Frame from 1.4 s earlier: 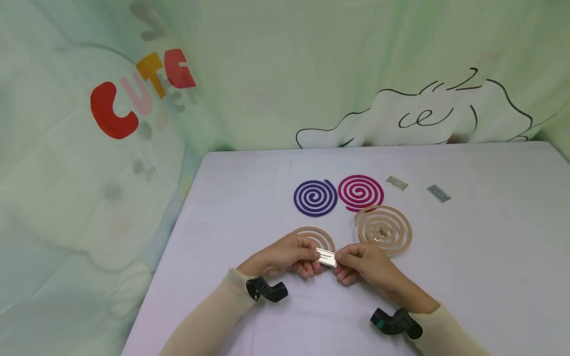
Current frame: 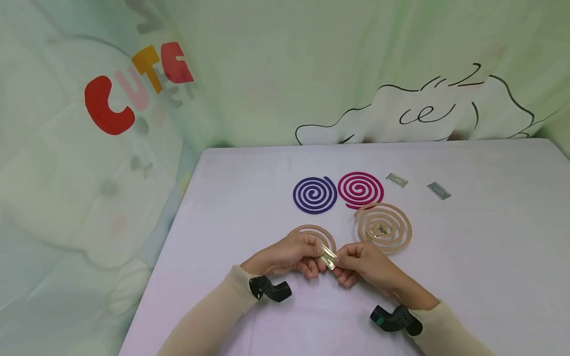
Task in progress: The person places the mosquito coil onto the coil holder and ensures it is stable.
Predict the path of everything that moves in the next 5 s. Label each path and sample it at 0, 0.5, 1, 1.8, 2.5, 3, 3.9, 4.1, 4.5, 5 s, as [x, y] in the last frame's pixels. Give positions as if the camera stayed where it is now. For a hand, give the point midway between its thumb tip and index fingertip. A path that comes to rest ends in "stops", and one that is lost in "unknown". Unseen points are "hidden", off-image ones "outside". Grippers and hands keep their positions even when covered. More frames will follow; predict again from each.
gold metal coil holder: [329, 258] [328, 257] [329, 260] [330, 260] [331, 259] [331, 259] [330, 260] [329, 257] [300, 238] [297, 241]
left hand: [337, 254] [333, 252] [334, 254] [340, 258] [342, 254] [340, 249] [339, 251] [336, 247] [309, 231] [307, 234]
right hand: [347, 265] [346, 264] [346, 264] [348, 263] [346, 260] [345, 259] [343, 260] [344, 255] [342, 243] [341, 245]

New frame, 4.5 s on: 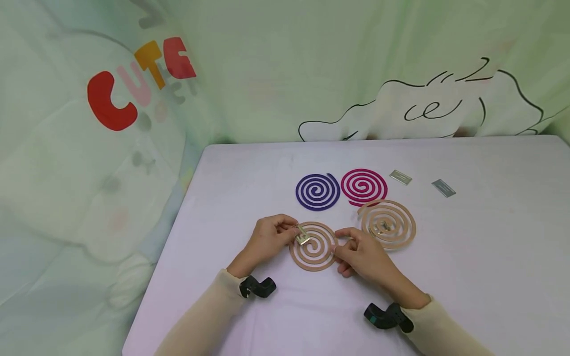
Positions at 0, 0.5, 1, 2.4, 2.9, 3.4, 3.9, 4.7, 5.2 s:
gold metal coil holder: [302, 235] [299, 239] [302, 239] [311, 252] [314, 255] [315, 252] [314, 252] [317, 250] [317, 248]
left hand: [311, 228] [309, 231] [311, 232] [324, 239] [324, 245] [327, 244] [331, 236] [329, 242] [328, 241]
right hand: [345, 241] [344, 243] [340, 239] [337, 229] stops

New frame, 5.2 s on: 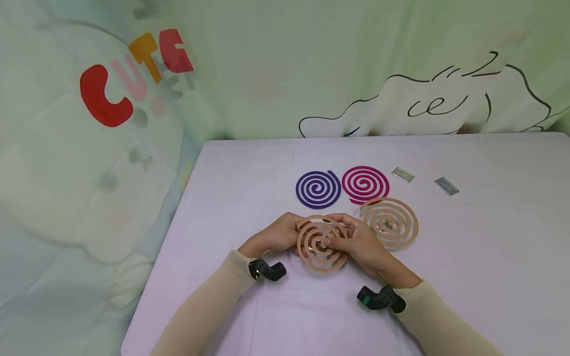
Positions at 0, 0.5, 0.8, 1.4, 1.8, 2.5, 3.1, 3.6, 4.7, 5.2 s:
left hand: [328, 240] [329, 238] [331, 237] [331, 240] [331, 240] [330, 239] [319, 237] [315, 228] stops

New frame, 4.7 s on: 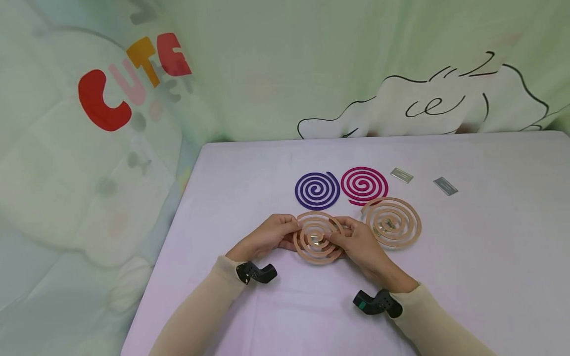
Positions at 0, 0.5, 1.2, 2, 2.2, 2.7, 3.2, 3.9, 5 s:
left hand: [316, 230] [316, 231] [317, 225] [312, 218] [310, 217] [306, 216] [304, 202] [335, 175] [359, 176]
right hand: [342, 227] [341, 230] [343, 230] [358, 231] [364, 233] [391, 237] [432, 185] [402, 179] [397, 184]

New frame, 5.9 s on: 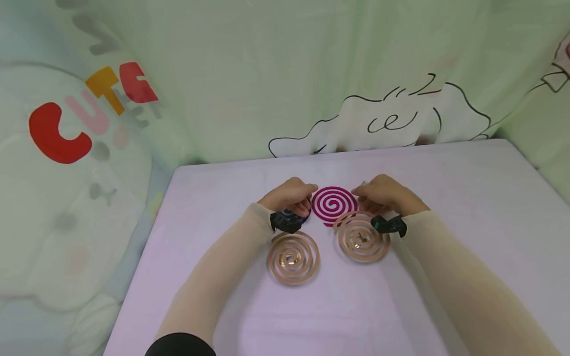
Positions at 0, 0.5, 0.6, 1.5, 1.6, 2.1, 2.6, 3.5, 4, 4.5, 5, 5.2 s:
magenta mosquito coil: [334, 206] [334, 205] [334, 204] [327, 200] [326, 199] [324, 198] [324, 198] [325, 196] [323, 196] [327, 194] stops
silver metal coil holder: hidden hidden hidden hidden hidden [409, 196] [407, 197] [389, 197] [381, 196] [370, 191] [357, 192] [346, 193]
left hand: [329, 194] [328, 196] [327, 195] [323, 193] [322, 192] [320, 190] [320, 189] [325, 189] [324, 181] [329, 184] [331, 185] [335, 186]
right hand: [369, 197] [366, 197] [366, 196] [397, 185] [405, 185] [422, 196] [418, 200] [404, 193] [395, 192] [384, 189] [370, 191] [362, 192]

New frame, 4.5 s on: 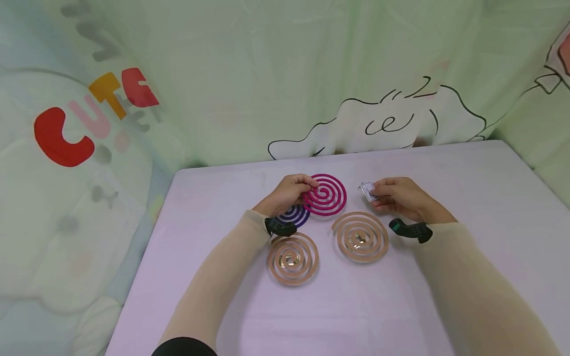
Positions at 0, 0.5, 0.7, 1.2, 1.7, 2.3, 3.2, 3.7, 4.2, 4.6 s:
magenta mosquito coil: [325, 195] [325, 196] [327, 198] [327, 201] [326, 204] [326, 206] [320, 205] [315, 202] [318, 203] [320, 204]
silver metal coil holder: [368, 192] [355, 193] [345, 194] [326, 194] [322, 196] [320, 195] [317, 196] [324, 195] stops
left hand: [328, 186] [329, 186] [333, 187] [332, 189] [329, 191] [327, 191] [323, 193] [320, 196] stops
right hand: [382, 190] [368, 192] [360, 193] [344, 194] [338, 193] [335, 189] [333, 195] [339, 191] stops

